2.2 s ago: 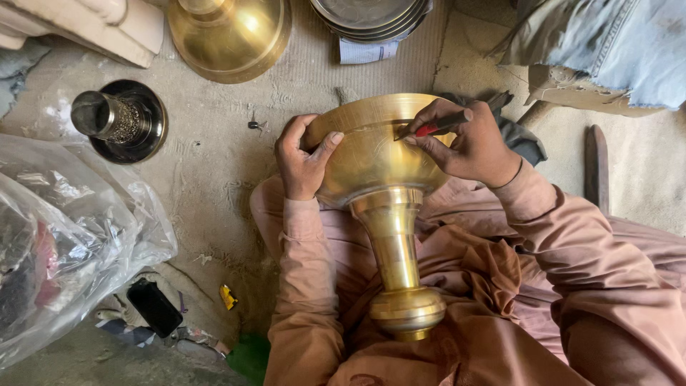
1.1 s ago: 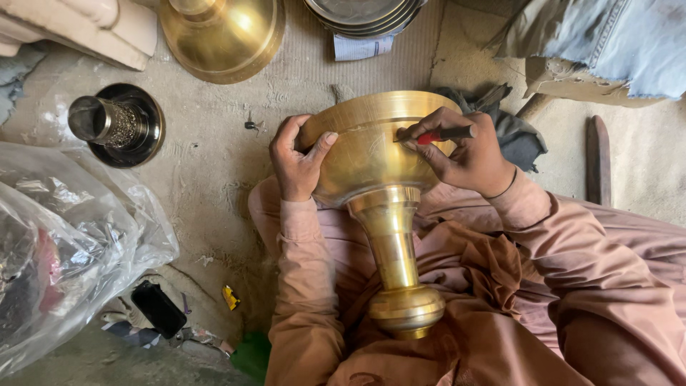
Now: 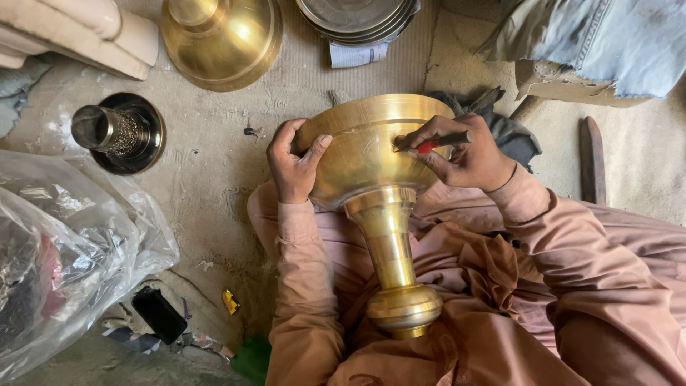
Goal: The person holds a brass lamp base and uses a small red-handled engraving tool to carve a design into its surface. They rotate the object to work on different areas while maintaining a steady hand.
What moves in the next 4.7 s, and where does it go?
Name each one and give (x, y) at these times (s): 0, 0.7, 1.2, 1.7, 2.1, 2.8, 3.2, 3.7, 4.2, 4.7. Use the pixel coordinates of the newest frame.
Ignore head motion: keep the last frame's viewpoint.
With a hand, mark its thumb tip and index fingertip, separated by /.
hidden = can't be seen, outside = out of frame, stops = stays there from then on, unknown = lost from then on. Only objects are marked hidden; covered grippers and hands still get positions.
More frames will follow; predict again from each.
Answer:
brass lamp base: (379, 192) (380, 192) (380, 191) (378, 189) (377, 189) (371, 190) (369, 189) (365, 187) (375, 178) (380, 186)
red-handled engraving tool: (432, 144) (442, 154) (447, 165) (450, 170) (479, 100) (449, 80) (471, 111) (425, 55) (434, 29) (440, 59)
left hand: (329, 133)/(312, 125) (328, 134)/(311, 124) (327, 134)/(311, 125) (325, 132)/(308, 121) (292, 158)/(297, 145) (269, 140)/(290, 132) (264, 125)/(282, 125) (262, 130)/(289, 118) (269, 142)/(282, 146) (274, 145)/(274, 137)
right hand: (420, 155)/(417, 144) (422, 160)/(424, 152) (422, 168)/(431, 161) (430, 170)/(433, 168) (457, 89)/(469, 91) (423, 79)/(436, 75) (458, 96)/(463, 98) (402, 57)/(413, 49) (408, 23)/(417, 21) (414, 58)/(426, 52)

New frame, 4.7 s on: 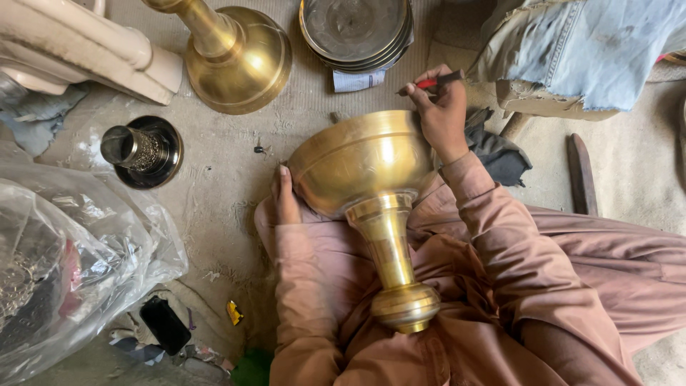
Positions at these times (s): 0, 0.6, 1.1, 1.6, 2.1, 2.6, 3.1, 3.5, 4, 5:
brass lamp base: (378, 199) (393, 197) (391, 200) (389, 195) stops
red-handled engraving tool: (430, 83) (473, 119) (468, 106) (477, 140) (414, 175) (415, 175) (414, 175) (412, 180) (405, 192) (404, 191)
left hand: (281, 162)/(281, 155) (360, 136)/(336, 130) (312, 183)/(309, 177) (340, 154)/(320, 142) (337, 159)/(316, 142) (339, 158)/(317, 141) (338, 158)/(317, 141) (338, 155)/(318, 139) stops
right hand: (406, 82)/(417, 77) (452, 102)/(457, 104) (446, 93)/(454, 95) (455, 128)/(464, 130) (394, 164)/(403, 167) (391, 166)/(401, 170) (390, 167)/(402, 171) (395, 182)/(398, 177) (381, 184)/(398, 187) (388, 196)/(391, 190)

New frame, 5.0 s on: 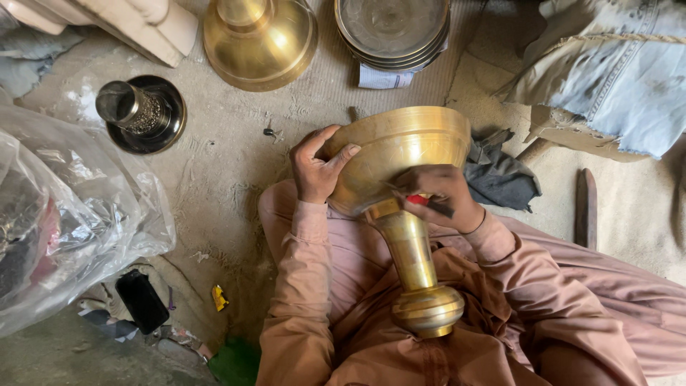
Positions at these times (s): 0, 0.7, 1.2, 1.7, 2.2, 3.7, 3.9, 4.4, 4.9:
brass lamp base: (399, 202) (389, 201) stops
red-handled engraving tool: (421, 200) (435, 164) (433, 153) (436, 158) (442, 169) (453, 189) (455, 195) (459, 195) (492, 135)
left hand: (357, 147)/(339, 127) (355, 141)/(343, 121) (356, 144)/(344, 121) (356, 143)/(343, 122) (356, 143)/(343, 122) (352, 143)/(340, 122) (351, 144)/(339, 122) (346, 141)/(333, 121) (315, 157)/(316, 149)
right hand: (404, 202)/(407, 198) (421, 170)/(420, 158) (420, 164)/(416, 151) (421, 169)/(419, 155) (426, 176)/(428, 166) (435, 186)/(438, 181) (434, 192)/(437, 183) (439, 190)/(440, 185) (477, 120)/(483, 127)

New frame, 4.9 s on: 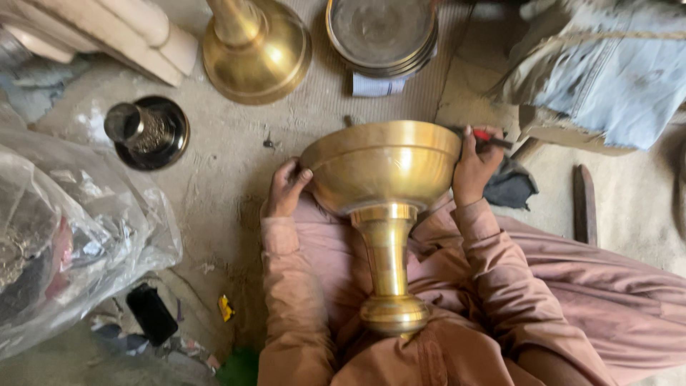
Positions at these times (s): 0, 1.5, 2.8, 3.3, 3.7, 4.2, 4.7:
brass lamp base: (383, 207) (397, 203) stops
red-handled engraving tool: (485, 136) (425, 183) (424, 190) (412, 205) (411, 210) (412, 209) (431, 190)
left hand: (313, 166)/(314, 158) (362, 149)/(340, 134) (366, 151)/(343, 134) (366, 152)/(344, 135) (366, 151)/(343, 133) stops
right hand: (469, 123)/(475, 128) (407, 169)/(417, 176) (405, 189)/(411, 188) (393, 194)/(407, 198) (393, 206)/(401, 202) (391, 207)/(401, 203) (410, 186)/(409, 183)

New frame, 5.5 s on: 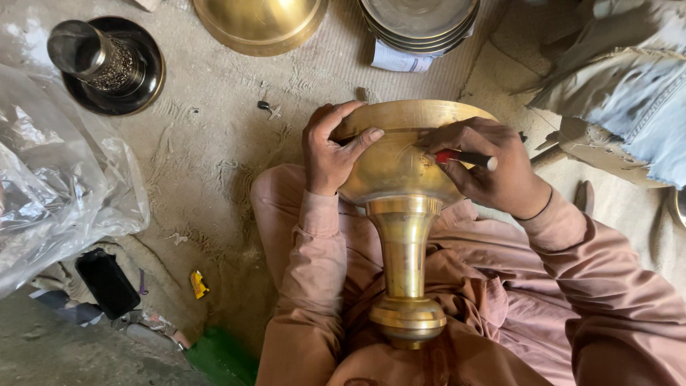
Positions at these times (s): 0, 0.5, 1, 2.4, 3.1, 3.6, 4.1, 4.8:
red-handled engraving tool: (450, 157) (449, 145) (452, 153) (461, 167) (467, 175) (469, 182) (468, 187) (466, 193)
right hand: (439, 161)/(433, 147) (439, 157)/(434, 142) (443, 163)/(436, 148) (443, 173)/(446, 166) (448, 177)/(447, 167) (450, 182)/(452, 171) (445, 184)/(454, 178) (449, 192)/(447, 177)

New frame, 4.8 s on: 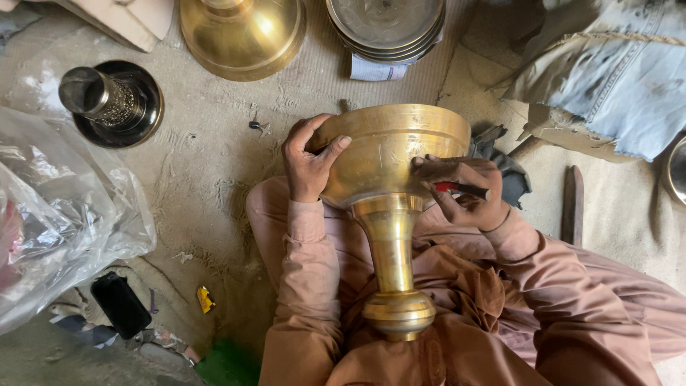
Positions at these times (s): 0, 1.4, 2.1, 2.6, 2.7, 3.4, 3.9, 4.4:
red-handled engraving tool: (448, 187) (446, 191) (424, 187) (424, 189) (422, 192) (421, 199) (410, 207) (410, 208)
left hand: (349, 137)/(332, 118) (355, 142)/(327, 136) (364, 145)/(332, 137) (366, 145)/(334, 138) (367, 146)/(333, 137) (370, 144)/(338, 142) stops
right hand: (432, 188)/(428, 173) (423, 174)/(435, 178) (405, 169)/(415, 177) (402, 173)/(415, 182) (398, 179)/(409, 185) (400, 190)/(417, 194) (389, 194)/(406, 202) (388, 198)/(403, 201)

